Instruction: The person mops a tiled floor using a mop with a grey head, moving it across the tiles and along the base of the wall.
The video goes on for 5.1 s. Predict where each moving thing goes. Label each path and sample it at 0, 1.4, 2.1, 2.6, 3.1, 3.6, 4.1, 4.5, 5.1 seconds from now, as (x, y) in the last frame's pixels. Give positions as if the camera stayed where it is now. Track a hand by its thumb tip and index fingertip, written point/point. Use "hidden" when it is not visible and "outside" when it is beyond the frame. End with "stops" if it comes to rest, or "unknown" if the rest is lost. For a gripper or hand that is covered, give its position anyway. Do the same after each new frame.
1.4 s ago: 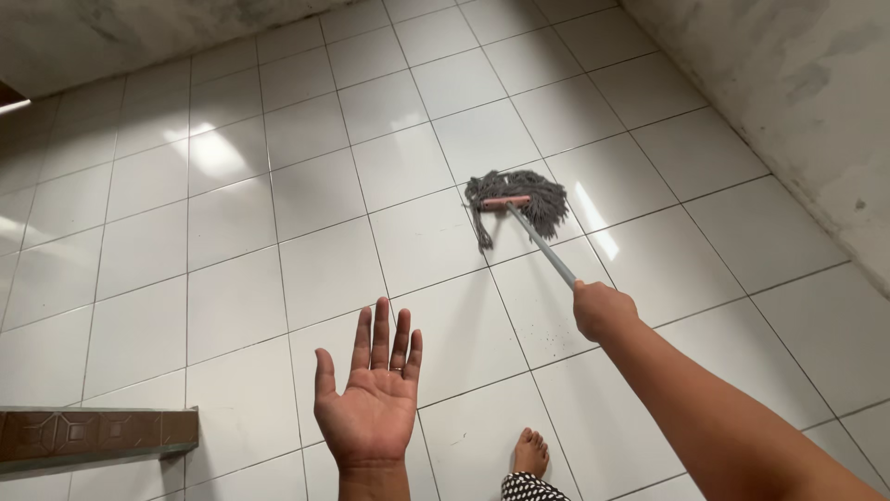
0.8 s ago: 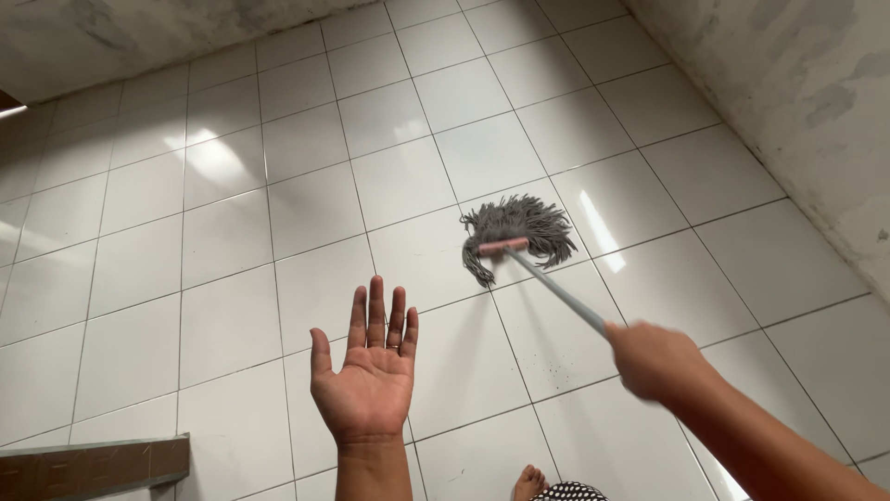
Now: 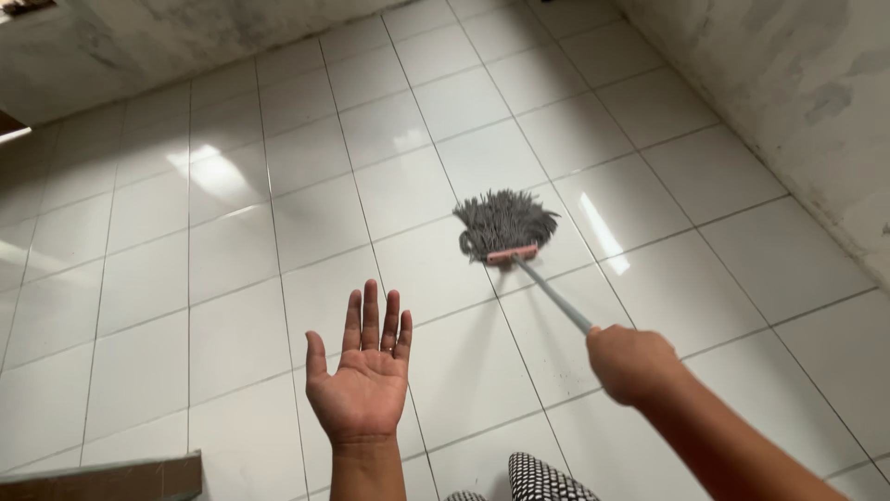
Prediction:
grey string mop with long handle: (517, 259) (563, 229) (603, 237) (516, 274) (441, 214) (394, 257) (352, 188) (336, 233) (277, 194)
left hand: (310, 329)/(358, 293) (323, 323)/(371, 287) (352, 322)/(398, 287) (326, 336)/(369, 299) (267, 358)/(319, 316) (180, 332)/(236, 294) (113, 310)/(175, 277) (103, 288)/(166, 258) (35, 277)/(103, 247)
right hand: (612, 351)/(608, 339) (697, 359)/(677, 335) (685, 364)/(675, 355) (672, 429)/(634, 377) (532, 289)/(531, 282) (509, 363)/(512, 362) (448, 288)/(449, 282) (442, 333)/(447, 332) (371, 288)/(373, 275)

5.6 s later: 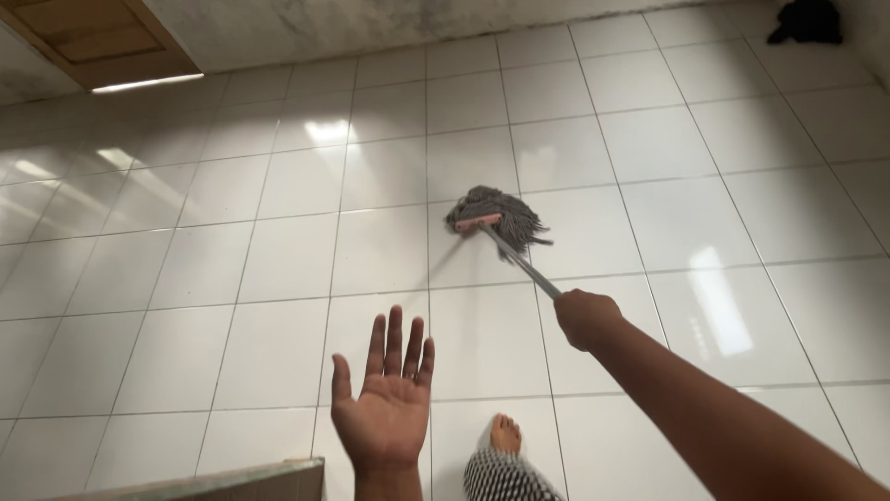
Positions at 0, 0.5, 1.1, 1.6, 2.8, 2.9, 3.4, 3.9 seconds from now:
grey string mop with long handle: (484, 225) (480, 263) (447, 187) (460, 202) (481, 91) (478, 94) (480, 99) (482, 108)
left hand: (337, 354)/(382, 319) (311, 328)/(356, 296) (266, 311)/(322, 281) (286, 240)/(336, 220) (303, 130)/(344, 126) (302, 123)/(344, 117) (311, 92)/(351, 89) (311, 61)/(351, 57)
right hand: (579, 329)/(577, 326) (596, 381)/(594, 375) (520, 265)/(523, 250) (498, 253)/(501, 256) (522, 172)/(523, 176) (517, 174)/(518, 180) (507, 161)/(512, 166) (553, 192)/(549, 185)

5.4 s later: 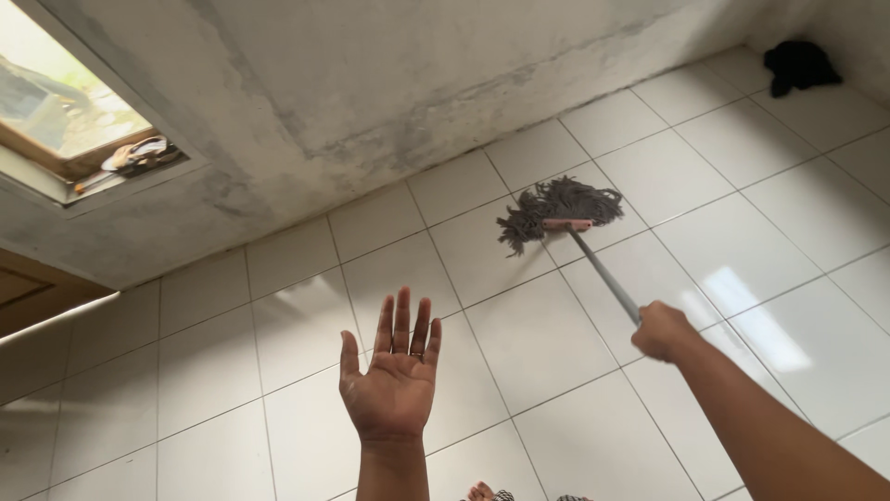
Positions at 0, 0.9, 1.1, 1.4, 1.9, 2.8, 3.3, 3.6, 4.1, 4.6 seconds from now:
grey string mop with long handle: (572, 228) (498, 237) (498, 266) (488, 225) (492, 238) (500, 222) (490, 190) (483, 212) (466, 215) (421, 211)
left hand: (346, 331)/(391, 298) (319, 332)/(363, 296) (321, 327)/(362, 293) (329, 327)/(370, 294) (302, 319)/(343, 286) (315, 300)/(351, 270) (310, 305)/(343, 272) (296, 300)/(329, 266) (283, 301)/(319, 269) (253, 306)/(293, 272)
right hand: (640, 334)/(643, 326) (600, 339)/(595, 329) (606, 351)/(617, 348) (573, 302)/(573, 303) (583, 316)/(577, 315) (617, 281)/(603, 270) (601, 269)/(582, 252) (609, 259)/(597, 253) (603, 285)/(576, 267) (527, 286)/(510, 273)

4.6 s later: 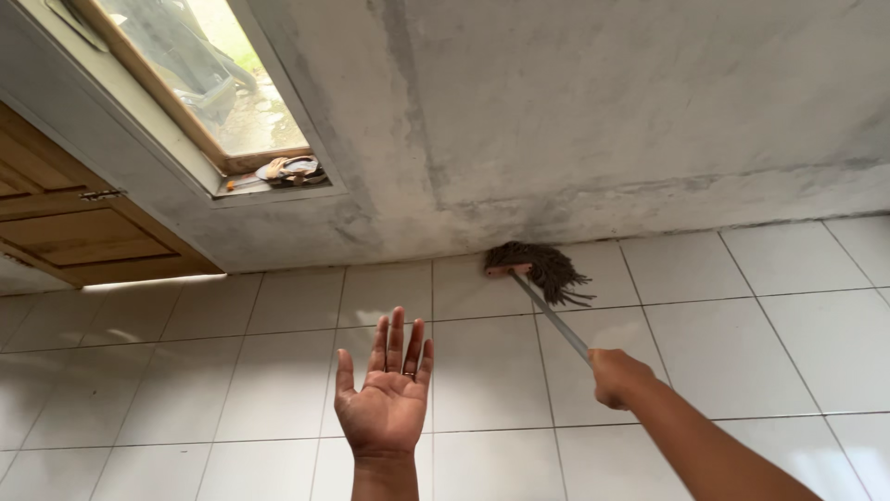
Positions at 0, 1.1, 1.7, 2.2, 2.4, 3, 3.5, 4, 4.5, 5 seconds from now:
grey string mop with long handle: (513, 271) (452, 279) (439, 318) (438, 311) (441, 315) (447, 322) (434, 291) (373, 336) (370, 324) (347, 311)
left hand: (342, 351)/(386, 319) (237, 379)/(292, 341) (232, 386)/(287, 343) (255, 372)/(308, 332) (259, 366)/(312, 328) (254, 369)/(306, 330) (245, 378)/(298, 337) (231, 387)/(284, 344) (224, 402)/(274, 358) (222, 421)/(274, 374)
right hand: (615, 389)/(595, 366) (555, 388)/(541, 364) (524, 411)/(520, 406) (540, 426)/(528, 402) (523, 410)/(523, 405) (560, 427)/(560, 410) (536, 391)/(523, 366) (507, 428)/(492, 419) (514, 427)/(490, 412) (450, 377)/(441, 372)

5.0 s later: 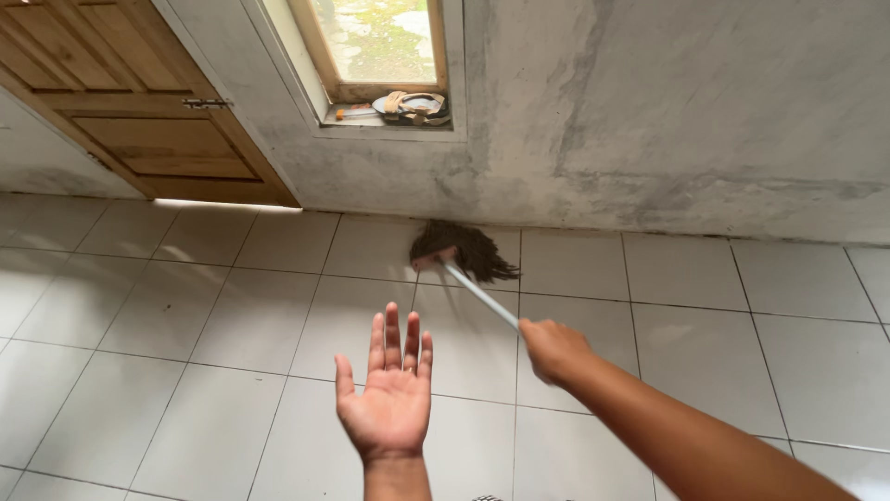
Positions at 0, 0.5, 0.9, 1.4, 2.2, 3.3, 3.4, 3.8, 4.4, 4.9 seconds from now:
grey string mop with long handle: (441, 260) (452, 277) (451, 257) (495, 277) (552, 279) (677, 326) (677, 324) (596, 377) (554, 310) (553, 357)
left hand: (338, 352)/(381, 314) (317, 366)/(361, 328) (314, 354)/(359, 316) (325, 332)/(371, 294) (372, 349)/(417, 310) (438, 452)/(486, 399) (427, 457)/(474, 401) (385, 452)/(439, 392) (342, 469)/(400, 402) (345, 477)/(403, 410)
right hand: (542, 347)/(529, 340) (572, 378)/(559, 358) (526, 341)/(528, 339) (599, 398)/(588, 372) (770, 409)/(747, 380) (753, 463)/(743, 440) (748, 473)/(735, 445) outside (679, 481)/(656, 427) outside/(697, 492)

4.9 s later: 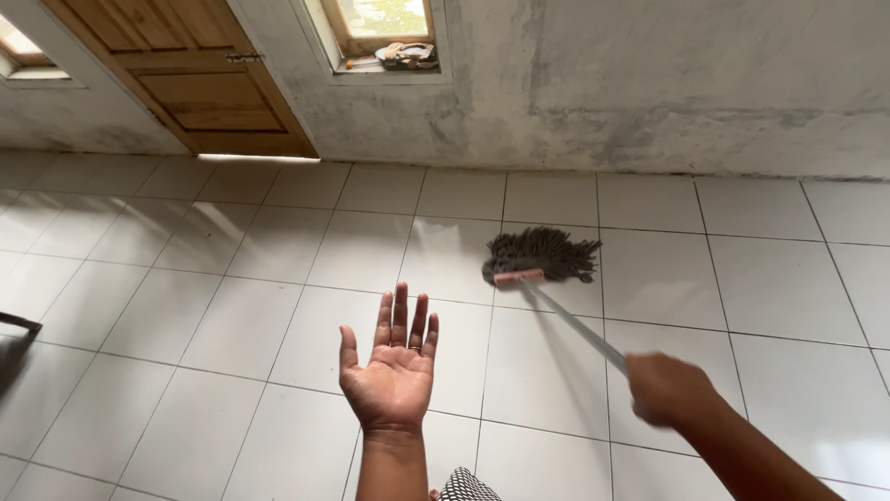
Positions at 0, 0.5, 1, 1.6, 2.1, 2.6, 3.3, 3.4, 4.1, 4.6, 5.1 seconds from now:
grey string mop with long handle: (523, 278) (513, 284) (462, 259) (390, 286) (384, 235) (354, 264) (344, 246) (339, 235) (344, 173) (355, 192) (360, 178)
left hand: (344, 324)/(390, 294) (326, 329)/(374, 299) (261, 327)/(315, 298) (177, 296)/(238, 267) (169, 289)/(233, 265) (165, 277)/(226, 253) (164, 270)/(224, 249) (161, 269)/(222, 247) (131, 251)/(196, 236) (157, 220)/(212, 204) (158, 209)/(213, 196)
right hand: (646, 393)/(640, 380) (670, 434)/(641, 386) (575, 359)/(562, 331) (530, 435)/(512, 391) (469, 359)/(461, 331) (451, 383)/(447, 366) (436, 343)/(430, 325) (428, 320)/(422, 306) (406, 252)/(404, 243) (437, 264)/(431, 257) (433, 257)/(429, 247)

